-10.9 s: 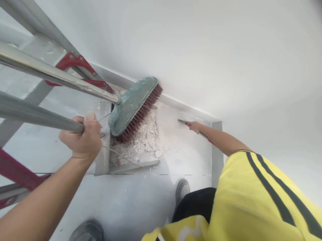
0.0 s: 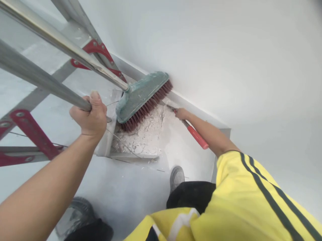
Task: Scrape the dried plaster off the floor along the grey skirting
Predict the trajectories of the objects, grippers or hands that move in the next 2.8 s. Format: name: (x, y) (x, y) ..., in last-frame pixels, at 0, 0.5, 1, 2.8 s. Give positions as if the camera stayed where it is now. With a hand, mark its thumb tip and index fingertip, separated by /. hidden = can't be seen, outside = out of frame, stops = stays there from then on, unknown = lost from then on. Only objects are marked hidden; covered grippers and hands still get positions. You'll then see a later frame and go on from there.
red-handled metal scraper: (187, 125) (183, 131) (176, 127) (175, 124)
left hand: (95, 90)/(102, 108) (96, 96)/(95, 105) (178, 133)/(180, 139) (179, 128)/(181, 139)
right hand: (176, 114)/(176, 113) (175, 113)/(176, 111) (173, 114)/(171, 117) (169, 113)/(167, 117)

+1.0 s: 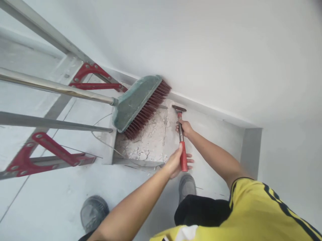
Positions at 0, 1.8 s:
left hand: (181, 147)/(185, 153) (184, 139)/(187, 151)

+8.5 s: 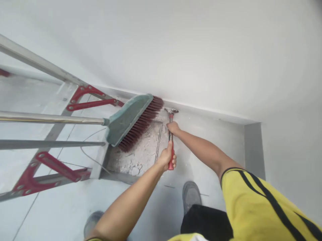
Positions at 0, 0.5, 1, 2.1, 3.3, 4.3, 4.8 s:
red-handled metal scraper: (171, 137) (170, 143) (169, 132) (179, 129) (187, 135) (189, 128) (201, 130)
left hand: (172, 136)/(175, 148) (172, 144)/(176, 154) (170, 136)/(173, 147) (179, 134)/(186, 141) (176, 156)/(173, 154) (177, 142)/(171, 141) (188, 143)/(181, 142)

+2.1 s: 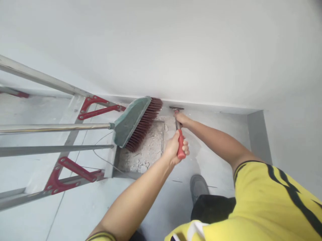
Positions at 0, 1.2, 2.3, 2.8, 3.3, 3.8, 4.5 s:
red-handled metal scraper: (179, 129) (188, 134) (190, 127) (201, 127) (198, 130) (205, 130) (214, 131)
left hand: (179, 132)/(185, 138) (180, 154)/(177, 154) (180, 142)/(175, 142) (191, 141)/(184, 141) (186, 144)/(180, 144) (194, 144)/(187, 144) (203, 144)/(196, 143)
right hand: (171, 119)/(173, 120) (189, 128)/(190, 127) (195, 121)/(196, 121) (207, 121)/(207, 122) (202, 124)/(202, 124) (209, 123)/(210, 124) (220, 124)/(220, 124)

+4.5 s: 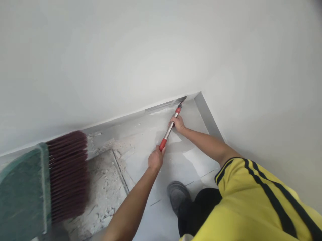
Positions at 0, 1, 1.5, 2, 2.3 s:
red-handled metal scraper: (170, 129) (174, 134) (172, 127) stops
left hand: (165, 148)/(160, 148) (169, 159)/(166, 161) (169, 146)/(168, 151) (171, 146)/(170, 150) (174, 144)/(173, 149)
right hand: (172, 119)/(173, 120) (175, 125)/(177, 124) (174, 115)/(177, 113) stops

